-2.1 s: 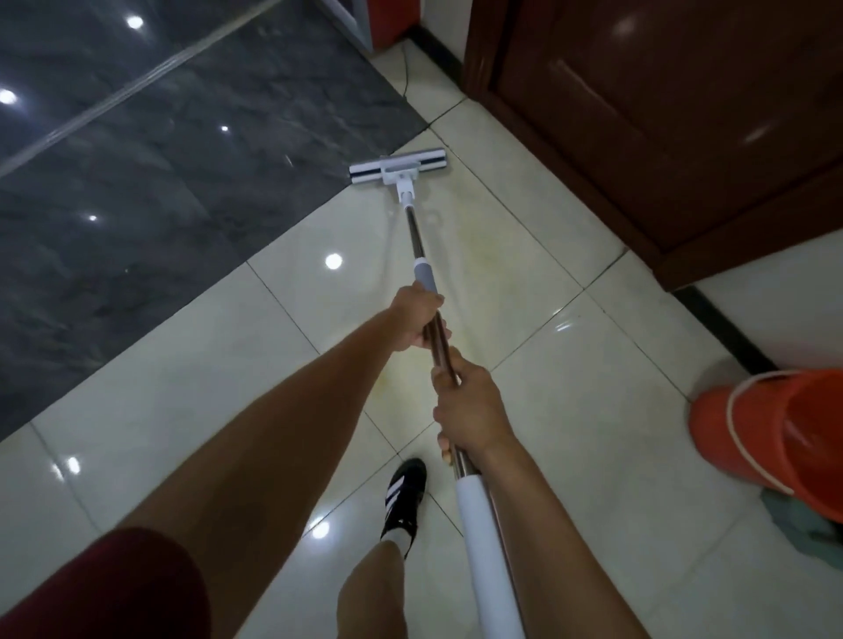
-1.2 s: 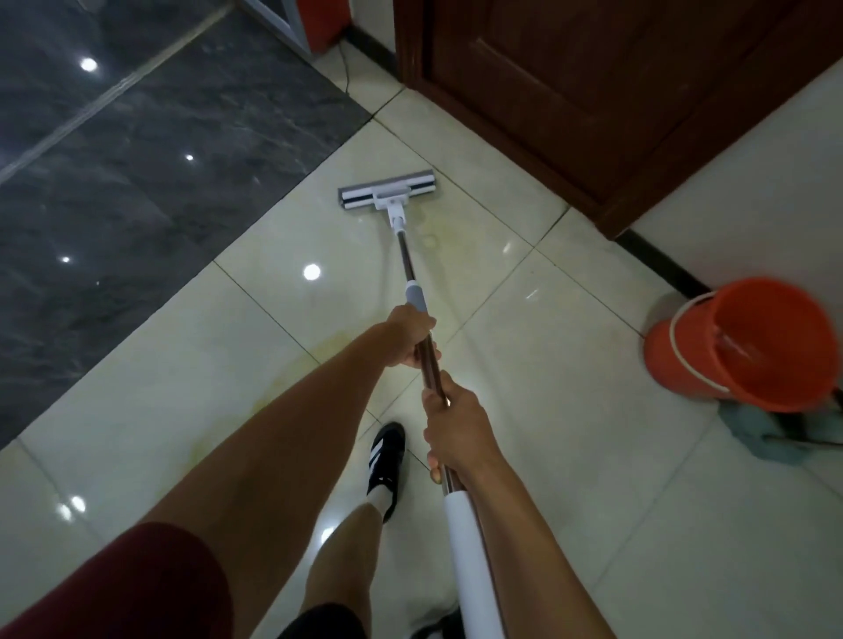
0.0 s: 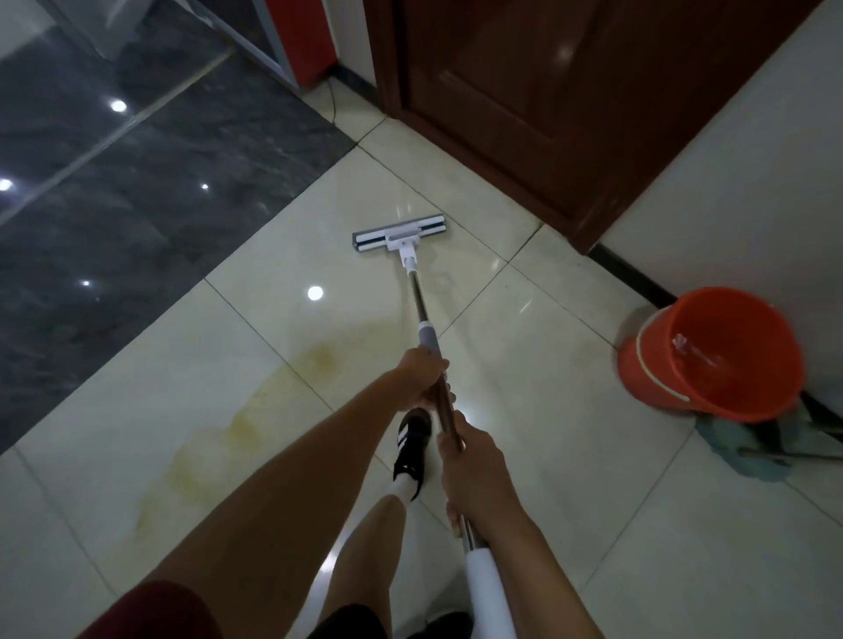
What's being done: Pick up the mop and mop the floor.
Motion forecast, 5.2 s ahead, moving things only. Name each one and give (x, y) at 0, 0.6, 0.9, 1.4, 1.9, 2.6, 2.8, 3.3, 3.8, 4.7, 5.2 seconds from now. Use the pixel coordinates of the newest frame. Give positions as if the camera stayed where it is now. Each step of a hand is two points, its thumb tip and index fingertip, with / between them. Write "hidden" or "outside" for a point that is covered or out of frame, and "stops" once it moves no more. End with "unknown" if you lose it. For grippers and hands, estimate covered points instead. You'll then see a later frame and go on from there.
white sponge mop with metal handle: (435, 369) (416, 192) (425, 213) (514, 354) (545, 501) outside outside outside (580, 638) outside outside
left hand: (446, 368)/(443, 373) (423, 186)/(419, 199) (433, 208)/(429, 220) (509, 332)/(511, 346) (533, 456)/(538, 474) outside outside outside (562, 591)/(560, 596) (474, 586)/(481, 599) outside
right hand: (447, 427)/(435, 425) (423, 203)/(416, 205) (435, 228)/(430, 229) (535, 390)/(526, 393) (575, 562)/(564, 558) outside outside outside outside outside outside

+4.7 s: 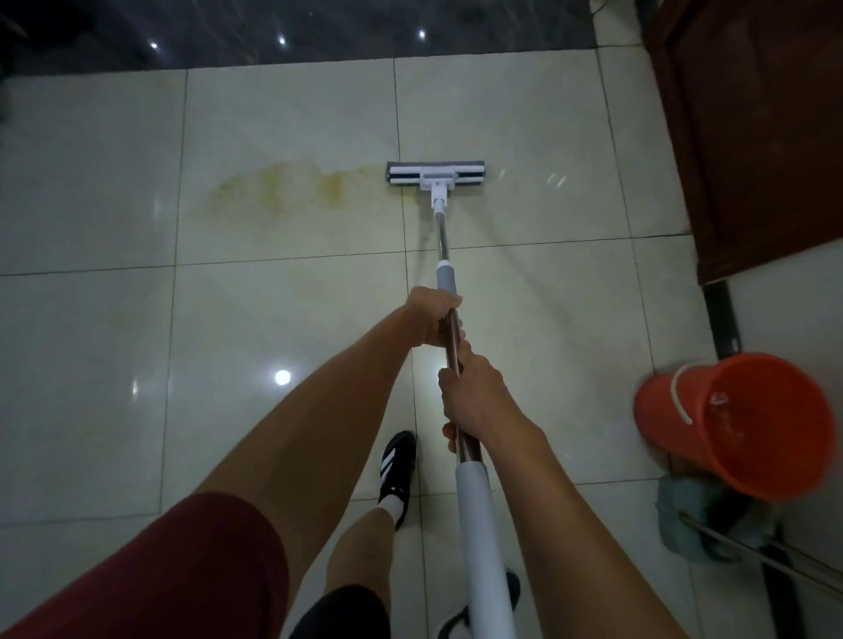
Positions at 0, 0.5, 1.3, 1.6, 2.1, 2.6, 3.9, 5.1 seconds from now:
white sponge mop with metal handle: (453, 329) (499, 516) (453, 345) (381, 213) (332, 150) (376, 283) (280, 213) (309, 350)
left hand: (461, 305)/(459, 316) (499, 476)/(495, 486) (457, 322)/(454, 336) (389, 201)/(389, 213) (341, 139)/(339, 151) (383, 265)/(385, 280) (290, 202)/(290, 210) (315, 331)/(318, 340)
right hand: (449, 368)/(455, 346) (525, 605)/(513, 578) (471, 389)/(463, 379) (386, 236)/(389, 225) (330, 175)/(337, 148) (390, 328)/(386, 282) (287, 240)/(292, 217) (332, 407)/(322, 351)

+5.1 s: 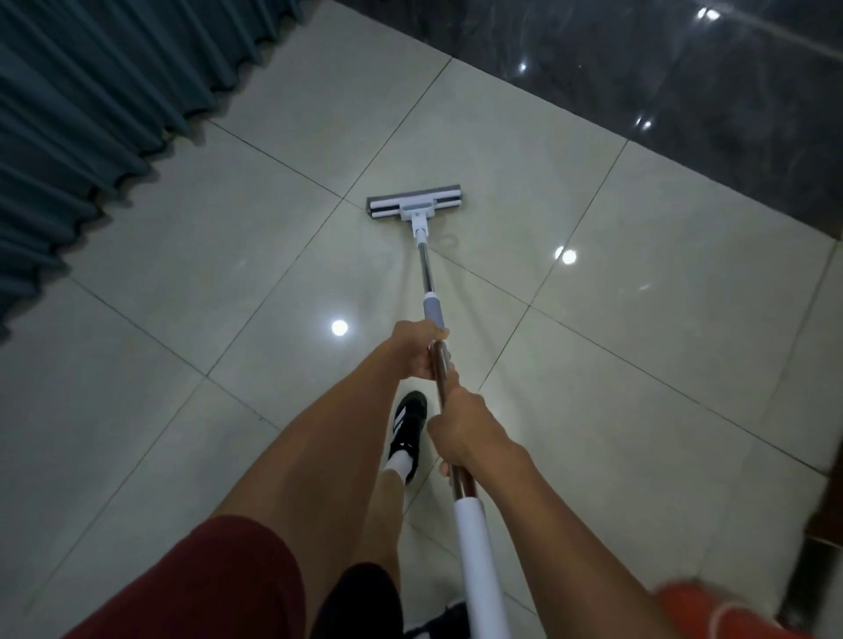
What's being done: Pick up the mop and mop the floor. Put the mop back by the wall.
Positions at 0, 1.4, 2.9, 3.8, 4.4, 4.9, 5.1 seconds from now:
white sponge mop with metal handle: (440, 353) (374, 147) (601, 286) outside outside outside outside
left hand: (449, 338)/(447, 348) (384, 143)/(381, 157) (570, 301)/(572, 273) (782, 388)/(772, 371) outside outside outside
right hand: (437, 417)/(453, 363) (377, 172)/(380, 143) (678, 325)/(666, 300) outside outside outside outside

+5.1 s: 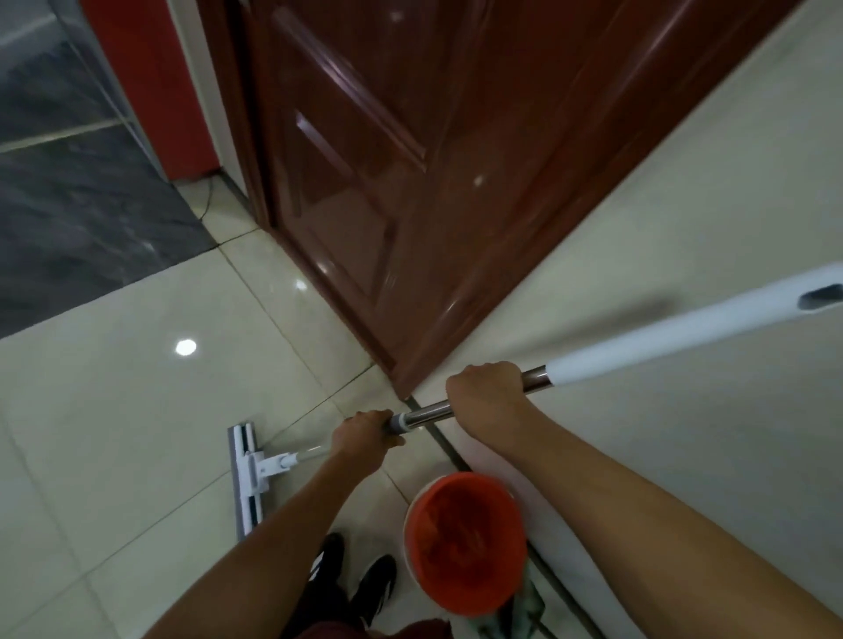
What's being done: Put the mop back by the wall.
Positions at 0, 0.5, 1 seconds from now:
white sponge mop with metal handle: (421, 416) (488, 378) (532, 356)
left hand: (402, 435)/(395, 426) (465, 398)/(452, 381) (494, 382)/(491, 386)
right hand: (472, 404)/(472, 398) (532, 359)/(534, 362) (572, 338)/(565, 331)

